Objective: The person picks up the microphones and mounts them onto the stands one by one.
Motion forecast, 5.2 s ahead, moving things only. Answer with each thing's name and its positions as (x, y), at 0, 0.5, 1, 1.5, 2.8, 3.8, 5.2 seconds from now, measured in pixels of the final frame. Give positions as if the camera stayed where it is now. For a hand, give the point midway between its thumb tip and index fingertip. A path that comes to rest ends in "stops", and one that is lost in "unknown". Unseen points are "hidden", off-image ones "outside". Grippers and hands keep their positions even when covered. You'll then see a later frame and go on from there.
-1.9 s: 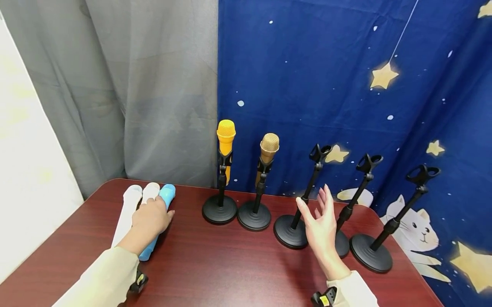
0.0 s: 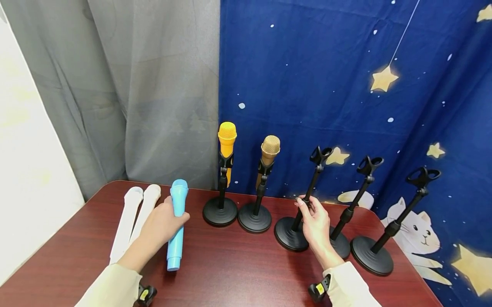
light blue microphone: (177, 224) (182, 233) (186, 230) (196, 224) (234, 184) (265, 149) (276, 163)
black microphone stand: (304, 205) (304, 208) (295, 212) (273, 222) (264, 226) stops
left hand: (173, 208) (176, 213) (185, 214) (196, 209) (235, 179) (275, 151) (288, 158)
right hand: (295, 198) (295, 201) (283, 207) (259, 218) (251, 225) stops

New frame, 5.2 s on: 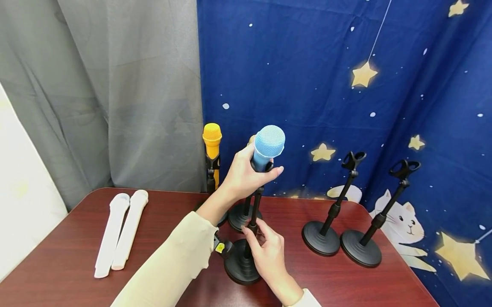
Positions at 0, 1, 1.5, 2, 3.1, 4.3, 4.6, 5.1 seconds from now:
left hand: (272, 157) (270, 167) (272, 167) (229, 181) (256, 230) stops
right hand: (240, 226) (239, 226) (238, 227) (235, 254) (236, 263) stops

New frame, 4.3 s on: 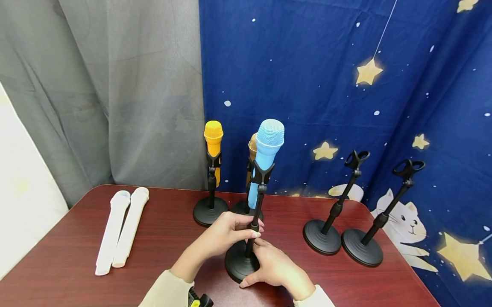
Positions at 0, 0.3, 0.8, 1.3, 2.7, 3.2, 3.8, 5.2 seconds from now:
black microphone stand: (254, 228) (253, 227) (253, 227) (253, 227) (253, 229) (253, 229) (254, 228) (250, 239)

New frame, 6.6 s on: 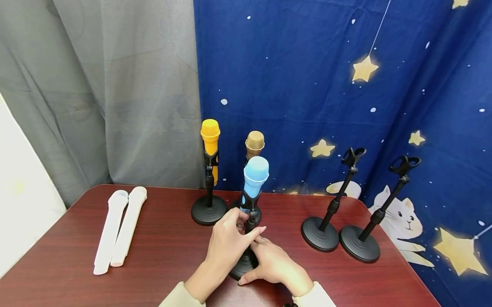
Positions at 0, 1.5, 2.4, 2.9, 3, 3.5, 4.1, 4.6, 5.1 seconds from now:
right hand: (236, 260) (240, 241) (239, 247) (239, 248) (239, 249) (239, 247) (238, 249) (237, 248) (239, 244)

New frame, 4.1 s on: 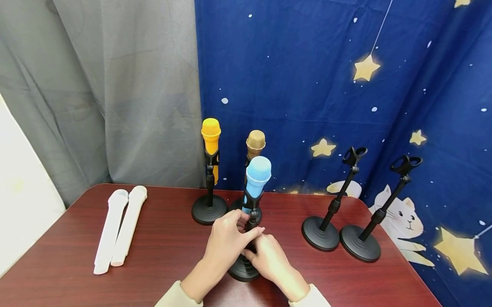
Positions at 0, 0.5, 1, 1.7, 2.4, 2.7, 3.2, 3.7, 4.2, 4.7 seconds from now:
light blue microphone: (254, 188) (254, 188) (254, 188) (254, 188) (254, 188) (254, 188) (254, 188) (265, 190) (265, 190) (274, 192)
black microphone stand: (250, 237) (250, 237) (251, 237) (252, 237) (253, 238) (253, 237) (253, 237) (253, 236) (252, 237) (265, 236)
left hand: (252, 227) (253, 226) (253, 227) (255, 227) (256, 227) (257, 227) (253, 227) (254, 234) (240, 259) (251, 265)
right hand: (239, 249) (238, 248) (240, 244) (240, 245) (240, 246) (241, 245) (242, 252) (240, 254) (239, 260) (252, 266)

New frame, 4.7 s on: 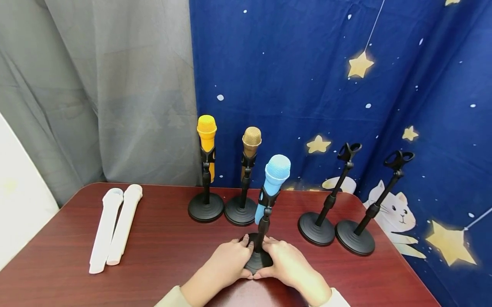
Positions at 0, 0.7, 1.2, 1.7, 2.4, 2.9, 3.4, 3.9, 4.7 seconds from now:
light blue microphone: (271, 188) (282, 178) (287, 169) (288, 164) (287, 159) stops
black microphone stand: (261, 232) (273, 218) (277, 208) (281, 200) (281, 194) stops
left hand: (248, 261) (260, 249) (266, 239) (269, 230) (269, 219) (257, 235) (222, 219) (149, 198) (126, 210)
right hand: (250, 262) (265, 248) (270, 240) (272, 229) (273, 218) (278, 214) (288, 197) (335, 184) (345, 178)

